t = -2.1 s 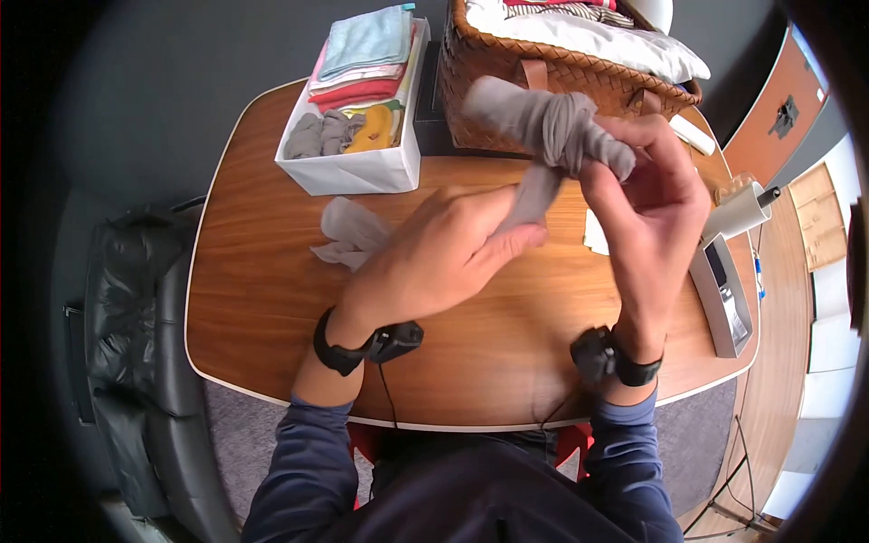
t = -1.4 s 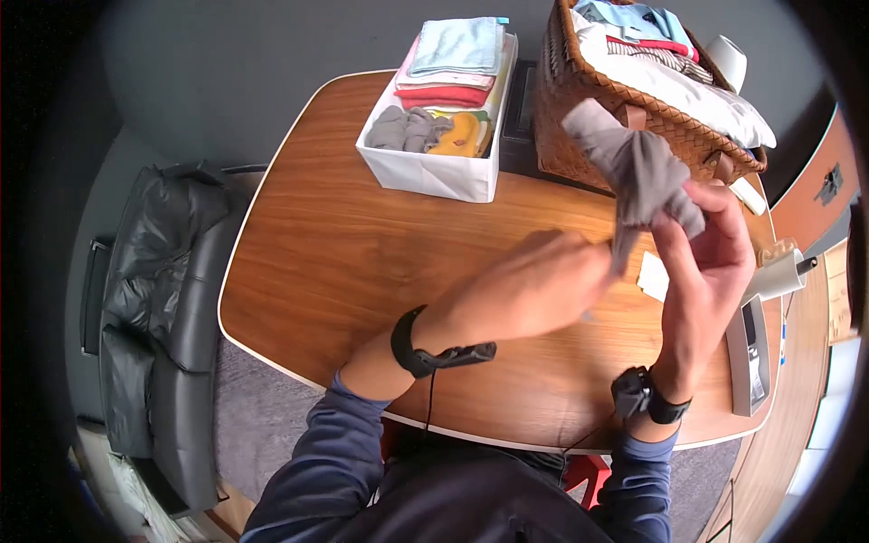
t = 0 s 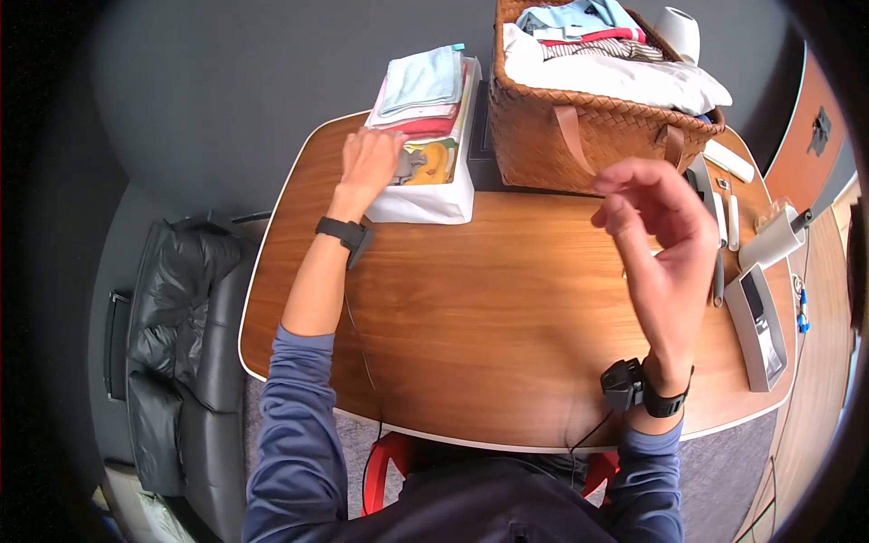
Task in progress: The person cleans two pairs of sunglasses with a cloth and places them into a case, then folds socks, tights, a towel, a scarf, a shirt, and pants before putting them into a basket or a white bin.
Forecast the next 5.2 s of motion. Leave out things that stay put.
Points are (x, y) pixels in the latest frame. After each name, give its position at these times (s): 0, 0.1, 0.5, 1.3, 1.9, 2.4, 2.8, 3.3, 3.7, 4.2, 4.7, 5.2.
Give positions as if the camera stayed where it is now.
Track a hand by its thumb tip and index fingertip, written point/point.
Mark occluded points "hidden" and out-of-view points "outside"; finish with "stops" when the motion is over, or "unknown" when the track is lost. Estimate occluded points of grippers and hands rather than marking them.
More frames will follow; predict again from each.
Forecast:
stack of folded blue, white and red cloths: (420, 92) (420, 92) (420, 92) (420, 92) (420, 92) (420, 92) (420, 92) (422, 87) (423, 89) (402, 59) (278, 126) (332, 161)
left hand: (406, 141)/(389, 145) (400, 142)/(385, 143) (409, 147)/(402, 133) (378, 127)/(370, 110) (635, 328)/(643, 275) (435, 90)/(426, 93) (418, 125)/(426, 86) (430, 136)/(446, 92) (422, 124)/(432, 86) (383, 61)/(377, 43) (247, 159)/(262, 146) (324, 175)/(326, 170)
right hand: (614, 202)/(608, 178) (650, 187)/(644, 168) (768, 193)/(760, 170) (791, 205)/(780, 181) (786, 209)/(780, 185) (801, 212)/(793, 193) (797, 212)/(790, 191) (791, 212)/(782, 189) (790, 206)/(781, 186) (793, 210)/(782, 191) (789, 207)/(780, 188) (784, 205)/(775, 187)

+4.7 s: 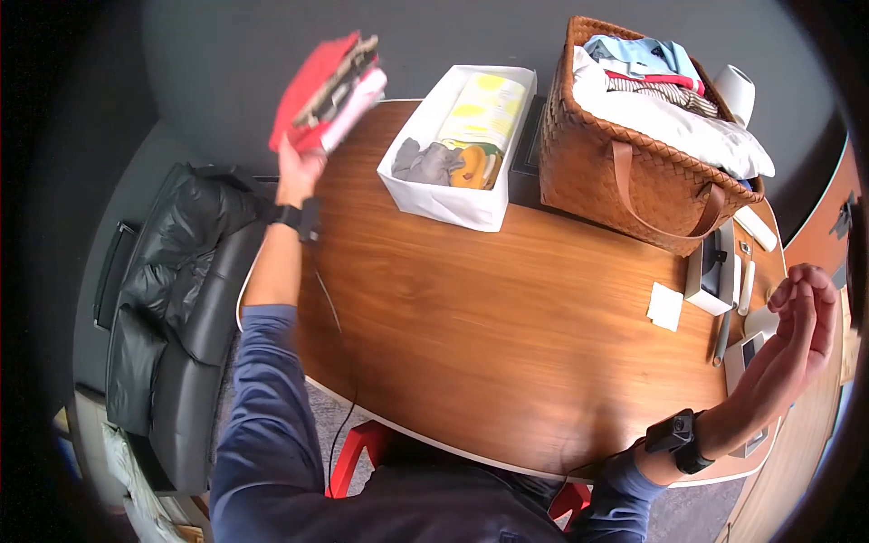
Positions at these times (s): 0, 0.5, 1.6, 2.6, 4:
stack of folded blue, white and red cloths: (327, 95) (373, 142) (369, 149) stops
white towel with yellow lemon print: (483, 110) (483, 110) (487, 97) (485, 351) (485, 373)
left hand: (288, 121)/(306, 110) (362, 154)/(364, 149) (476, 87)/(480, 91) (523, 445)/(522, 411) (398, 286)/(402, 263)
right hand: (807, 287)/(802, 269) (802, 285)/(798, 266) (810, 288)/(807, 271) (553, 416)/(562, 367) (613, 403)/(622, 401)

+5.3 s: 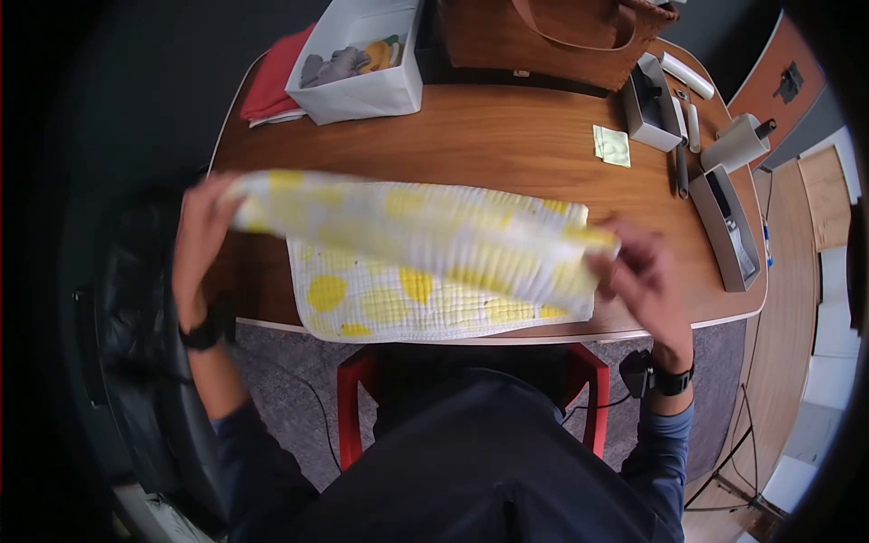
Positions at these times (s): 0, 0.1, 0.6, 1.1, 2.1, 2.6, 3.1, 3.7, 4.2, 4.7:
white towel with yellow lemon print: (437, 251) (437, 221) (443, 223) (444, 235) (437, 247) (460, 266) (452, 254) (459, 264) (488, 286) (455, 283)
left hand: (233, 196)/(236, 180) (269, 135)/(273, 120) (393, 275)/(391, 243) (418, 281)/(428, 235) (354, 211)/(354, 173) (265, 203)/(268, 179) (225, 166)/(219, 165) (380, 235)/(399, 214) (546, 232)/(546, 217) (489, 276)/(490, 231)
right hand: (590, 261)/(581, 250) (607, 184)/(605, 177) (556, 302)/(551, 281) (553, 320)/(552, 295) (602, 241)/(597, 219) (721, 237)/(718, 227) (725, 195)/(719, 190) (600, 195)/(590, 193) (566, 232)/(563, 227) (607, 245)/(593, 234)

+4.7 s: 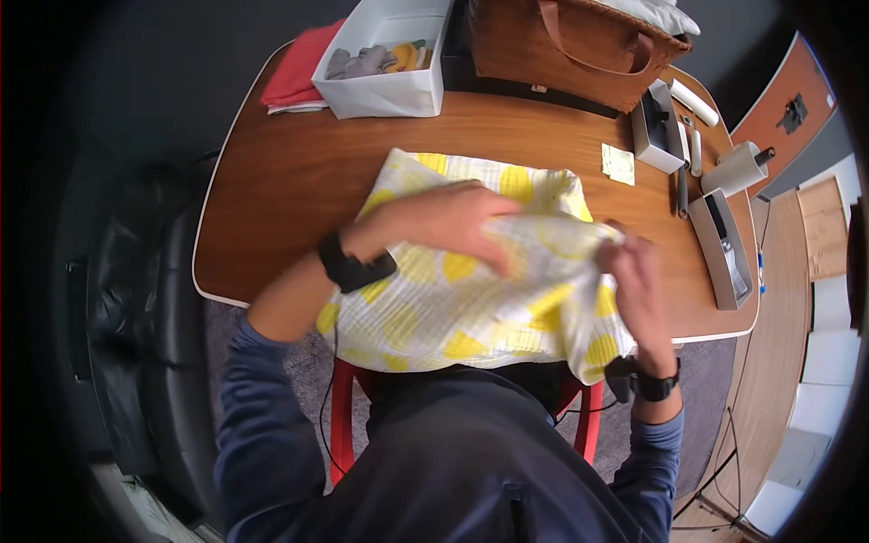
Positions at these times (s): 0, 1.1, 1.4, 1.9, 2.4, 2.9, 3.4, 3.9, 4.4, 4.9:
white towel with yellow lemon print: (468, 278) (458, 55) (488, 134) (452, 336) (466, 174) (461, 324) (460, 263) (454, 205) (443, 265) (437, 248)

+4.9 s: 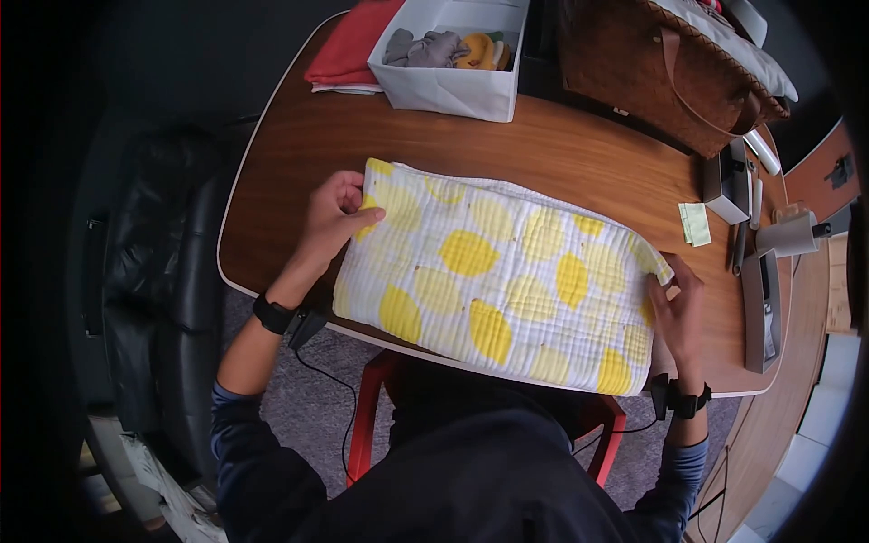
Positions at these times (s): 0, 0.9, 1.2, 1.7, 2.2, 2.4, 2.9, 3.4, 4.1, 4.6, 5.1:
white towel with yellow lemon print: (500, 278) (506, 265) (510, 268) (507, 278) (599, 291) (609, 296) (611, 307) (609, 313) (626, 314) (535, 297) (460, 269)
left hand: (379, 213)/(370, 190) (399, 203)/(392, 182) (393, 205)/(390, 192) (381, 248)/(399, 211) (623, 322)/(629, 286) (610, 258)/(622, 204) (583, 257)/(584, 240) (604, 213)/(588, 223) (602, 268)/(585, 272) (402, 298)/(401, 266) (396, 191)/(385, 148)
right hand: (656, 285)/(656, 258) (619, 312)/(610, 270) (592, 330)/(582, 292) (545, 342)/(525, 284) (628, 333)/(620, 286) (624, 356)/(638, 275) (657, 346)/(665, 284) (667, 362)/(675, 329) (666, 360)/(695, 322) (559, 404)/(552, 356) (614, 332)/(599, 293)

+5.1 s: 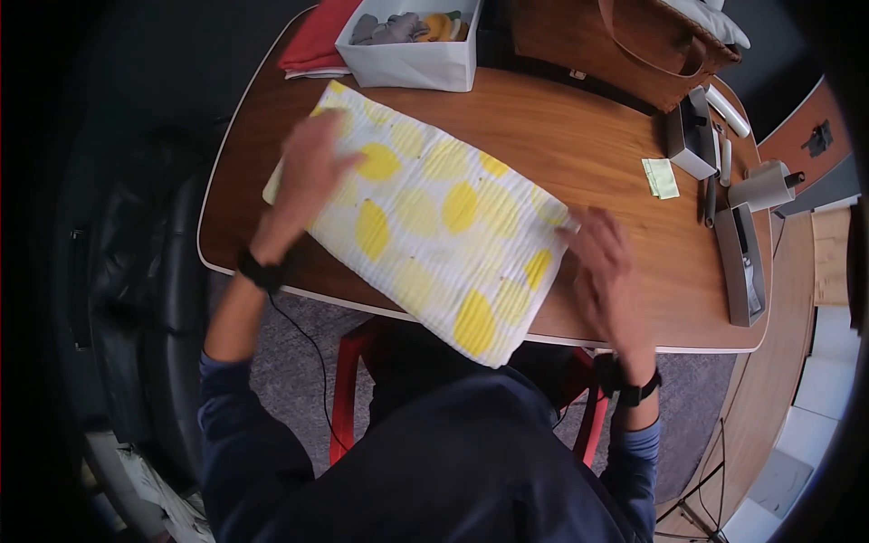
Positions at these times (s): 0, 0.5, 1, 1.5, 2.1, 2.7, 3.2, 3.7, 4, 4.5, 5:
white towel with yellow lemon print: (421, 221) (384, 227) (364, 214) (353, 201) (343, 201) (326, 170) (322, 166) (314, 176) (349, 233) (364, 239) (368, 186)
left hand: (360, 157)/(349, 117) (392, 346)/(403, 307) (390, 317)/(387, 294) (403, 303)/(378, 265) (360, 255)/(352, 265) (320, 176)/(310, 192) (316, 168)/(301, 181) (287, 228)/(292, 199) (315, 311)/(317, 285) (311, 285)/(306, 258) (298, 188)/(287, 171)
right hand: (583, 277)/(561, 236) (504, 320)/(468, 275) (465, 298)/(433, 269) (421, 262)/(407, 245) (428, 235)/(407, 214) (380, 138)/(382, 133) (385, 147)/(390, 125) (396, 205)/(353, 182) (463, 306)/(403, 264) (440, 298)/(419, 259) (432, 166)/(451, 172)

